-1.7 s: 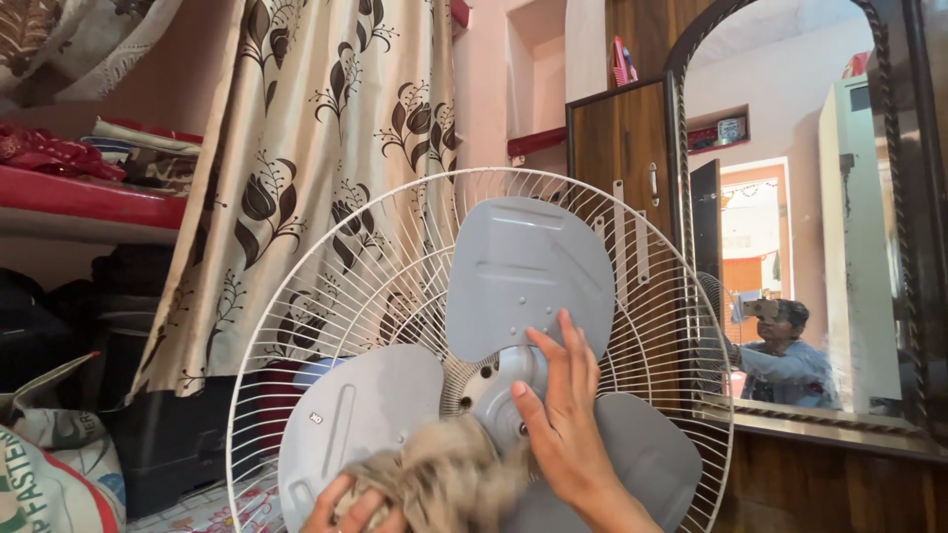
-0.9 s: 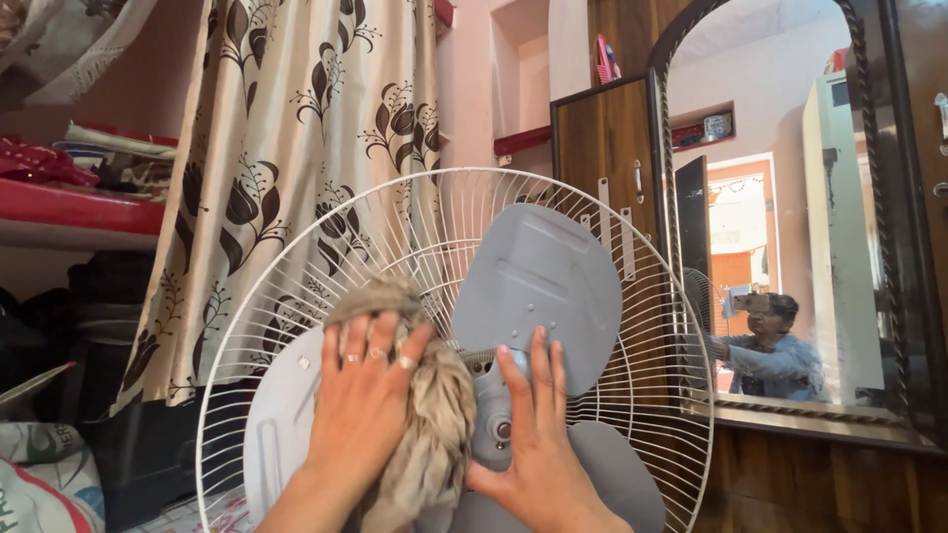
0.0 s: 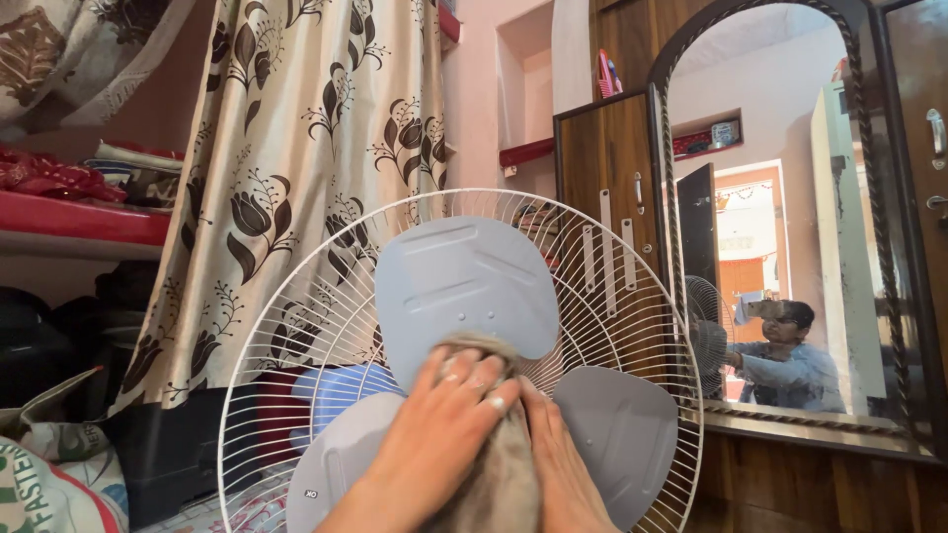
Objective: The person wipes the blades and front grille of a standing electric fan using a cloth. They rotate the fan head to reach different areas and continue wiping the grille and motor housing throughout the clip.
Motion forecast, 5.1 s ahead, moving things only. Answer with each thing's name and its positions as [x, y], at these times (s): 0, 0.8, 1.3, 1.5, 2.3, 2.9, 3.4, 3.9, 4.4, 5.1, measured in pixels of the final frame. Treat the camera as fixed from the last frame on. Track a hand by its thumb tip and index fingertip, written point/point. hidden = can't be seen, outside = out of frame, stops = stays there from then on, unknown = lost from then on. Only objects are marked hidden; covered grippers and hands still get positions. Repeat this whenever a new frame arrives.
beige cleaning cloth: [493, 452] [411, 516] [416, 472] [431, 481] [442, 493] [440, 500] [441, 508] [384, 494] [382, 444] [218, 424]
white standing fan with grey blades: [481, 415] [481, 414] [467, 416] [475, 410] [476, 414] [473, 410] [484, 418] [462, 425] [468, 412] [479, 405]
left hand: [480, 412]/[506, 376] [389, 478]/[413, 448] [391, 439]/[418, 359] [400, 462]/[432, 393] [403, 473]/[441, 427] [400, 472]/[444, 425] [394, 476]/[440, 431] [357, 483]/[362, 425] [363, 435]/[380, 355] [220, 393]/[215, 352]
right hand: [493, 477]/[509, 370] [513, 469]/[518, 368] [460, 391]/[491, 351] [457, 381]/[475, 365] [466, 344]/[470, 340] [439, 369]/[443, 369] [560, 407]/[581, 410] [453, 429]/[457, 351] [436, 436]/[438, 365] [447, 460]/[424, 381]

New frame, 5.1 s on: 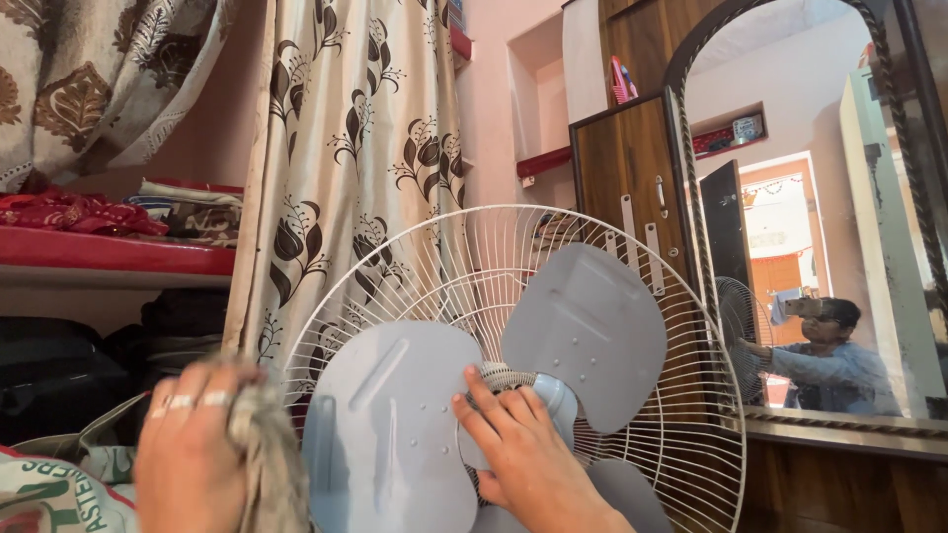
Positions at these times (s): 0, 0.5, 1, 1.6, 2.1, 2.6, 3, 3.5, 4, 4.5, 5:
beige cleaning cloth: [270, 452] [444, 451] [366, 480] [481, 436] [501, 434] [376, 468] [363, 506] outside [318, 492] [396, 356] [331, 411]
white standing fan with grey blades: [515, 425] [506, 419] [510, 422] [508, 429] [516, 429] [513, 431] [516, 423] [517, 431] [517, 424] [520, 410] [509, 403]
left hand: [271, 421]/[264, 381] [427, 411]/[459, 331] [330, 462]/[337, 379] [483, 362]/[509, 315] [486, 343]/[508, 287] [343, 432]/[371, 346] [353, 450]/[328, 406] outside/[290, 509] [287, 489]/[282, 426] [344, 273]/[359, 204] [327, 293]/[319, 249]
right hand: [486, 480]/[460, 403] [491, 481]/[472, 414] [473, 482]/[459, 398] [489, 488]/[456, 452] [482, 478]/[438, 446] [509, 499]/[468, 451] [506, 489]/[464, 449] [491, 469]/[461, 438] [473, 480]/[457, 417] [466, 455]/[454, 419] [328, 389]/[304, 268]

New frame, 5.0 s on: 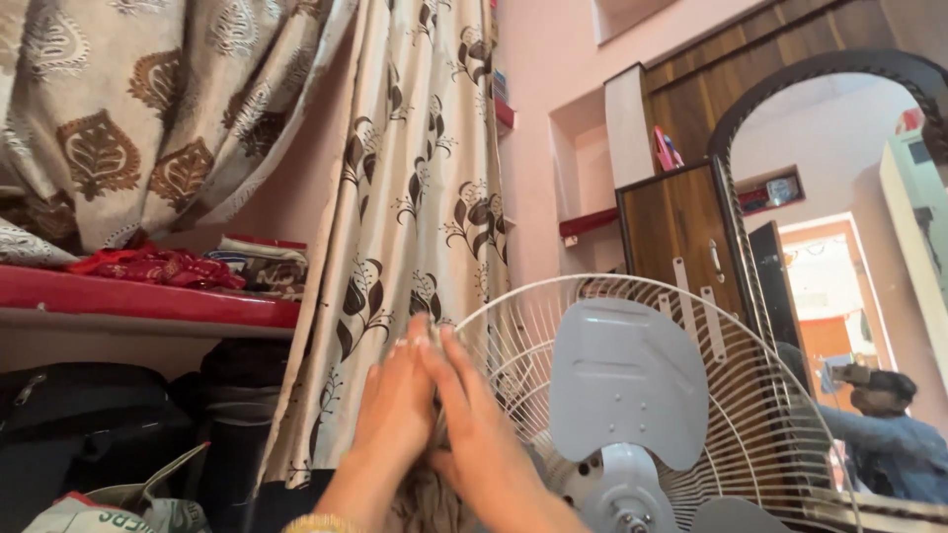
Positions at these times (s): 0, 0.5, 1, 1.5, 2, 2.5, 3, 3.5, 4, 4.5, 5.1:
beige cleaning cloth: [430, 481] [414, 483] [503, 352] [571, 375] [575, 383] [626, 337] [550, 426] [683, 446] [536, 450] [604, 438] [669, 446]
white standing fan with grey blades: [615, 486] [625, 473] [582, 505] [586, 511] [603, 518] [584, 529] outside [598, 528] [571, 526] [605, 532] [595, 523]
left hand: [428, 363]/[419, 320] [391, 430]/[369, 372] [487, 350]/[469, 315] [466, 373]/[440, 307] [453, 357]/[456, 325] [484, 348]/[450, 313] [496, 360]/[458, 316] [489, 372]/[458, 317] [521, 363]/[504, 297] [552, 359]/[512, 297] [535, 368]/[510, 288]
right hand: [437, 461]/[426, 344] [426, 458]/[389, 403] [502, 344]/[464, 294] [478, 364]/[450, 294] [598, 315]/[579, 275] [538, 294]/[537, 274] [523, 315]/[505, 278] [692, 334]/[688, 299] [529, 323]/[514, 288] [619, 307]/[605, 275] [648, 289]/[633, 270]

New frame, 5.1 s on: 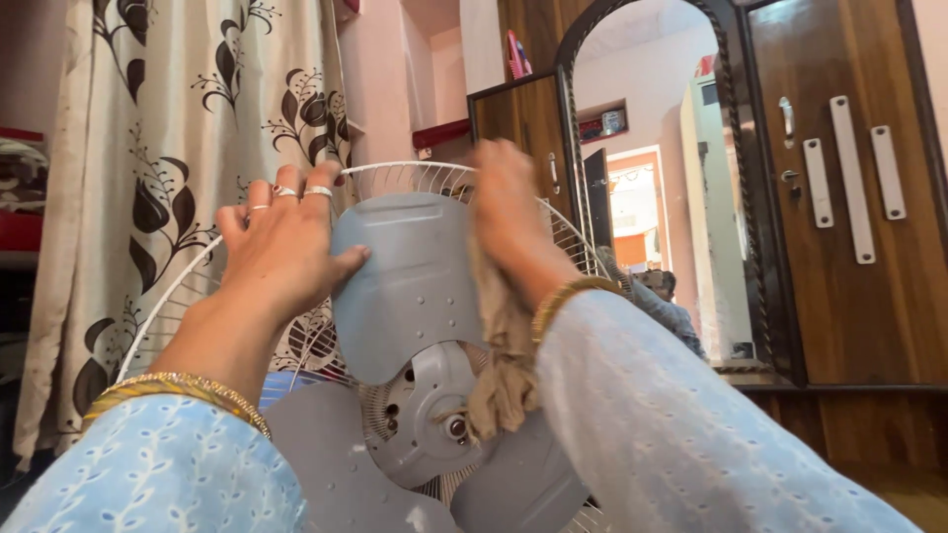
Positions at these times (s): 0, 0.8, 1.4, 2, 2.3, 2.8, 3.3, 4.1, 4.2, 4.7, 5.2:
beige cleaning cloth: [501, 333] [439, 307] [414, 342] [409, 338] [406, 319] [358, 136] [363, 141] [394, 198] [395, 194] [392, 222] [390, 229]
white standing fan with grey blades: [427, 412] [419, 408] [423, 413] [403, 401] [390, 367] [390, 175] [366, 157] [388, 205] [388, 201] [386, 219] [384, 225]
left hand: [366, 263]/[333, 170] [369, 262]/[340, 171] [361, 240]/[345, 166] [344, 209]/[343, 158] [332, 162]/[333, 153] [333, 164]/[326, 136] [340, 156]/[334, 133] [350, 188]/[342, 188] [352, 181]/[346, 183] stops
right hand: [489, 180]/[476, 159] [428, 190]/[424, 155] [362, 189]/[348, 149] [365, 176]/[363, 139] [364, 163]/[365, 139] [360, 140]/[361, 117] [368, 154]/[363, 127] [366, 176]/[365, 144] [370, 175]/[366, 137] [365, 186]/[357, 156] [363, 188]/[363, 166]

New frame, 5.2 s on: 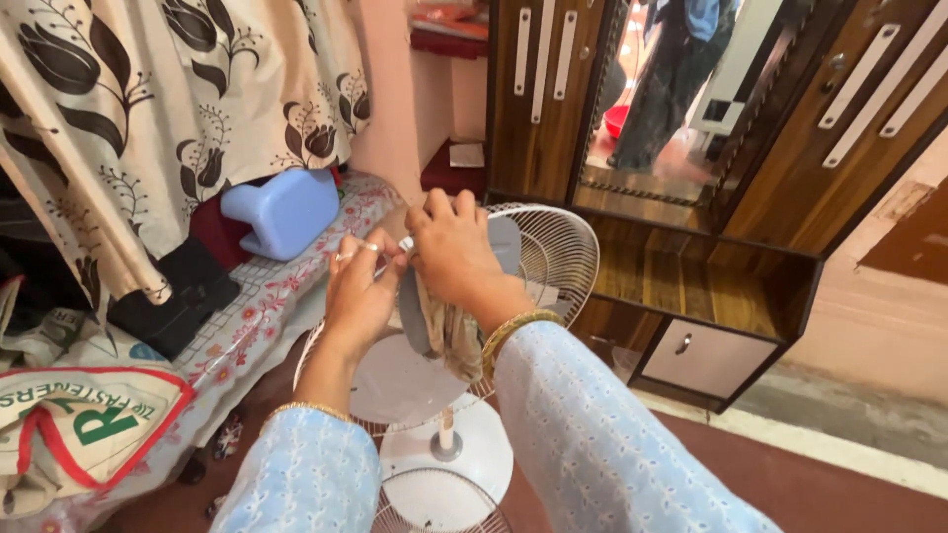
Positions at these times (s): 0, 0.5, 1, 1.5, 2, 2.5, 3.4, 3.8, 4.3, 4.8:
beige cleaning cloth: [452, 329] [457, 329] [473, 322] [485, 312] [484, 319] [484, 317] [476, 313] stops
white standing fan with grey blades: [447, 326] [455, 324] [459, 327] [462, 322] [472, 322] stops
right hand: [418, 257]/[413, 223] [421, 255]/[414, 221] [455, 255]/[435, 216] [466, 244]/[448, 208] [466, 246]/[449, 213] [467, 249]/[450, 215] [464, 250]/[448, 217] [458, 243]/[446, 217] [456, 241]/[447, 215] [465, 260]/[447, 215]

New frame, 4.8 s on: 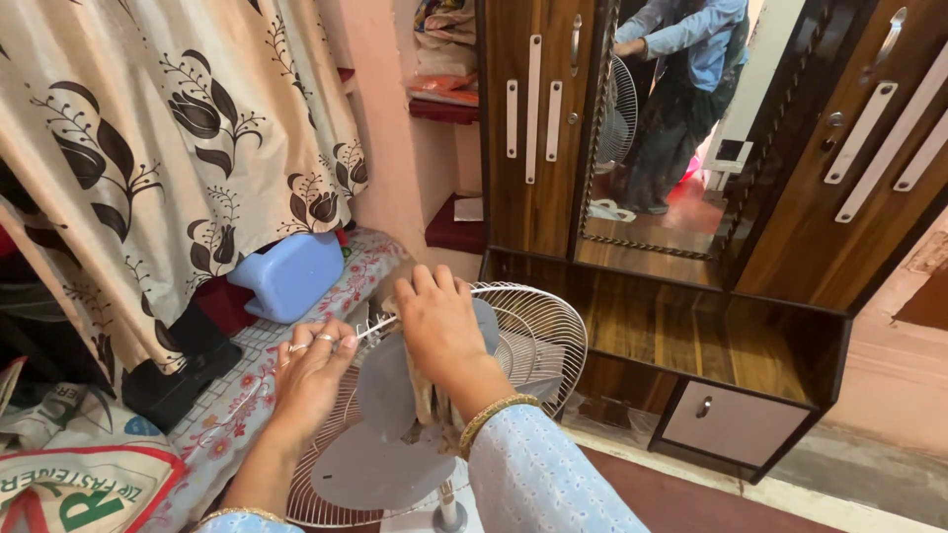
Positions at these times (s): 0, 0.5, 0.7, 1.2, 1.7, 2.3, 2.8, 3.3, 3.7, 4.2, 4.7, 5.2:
right hand: [424, 341]/[405, 298] [420, 334]/[406, 299] [421, 333]/[408, 298] [422, 343]/[409, 300] [421, 344]/[404, 295] [411, 323]/[399, 293] [422, 360]/[403, 294] [410, 343]/[396, 292] [417, 353]/[401, 300] stops

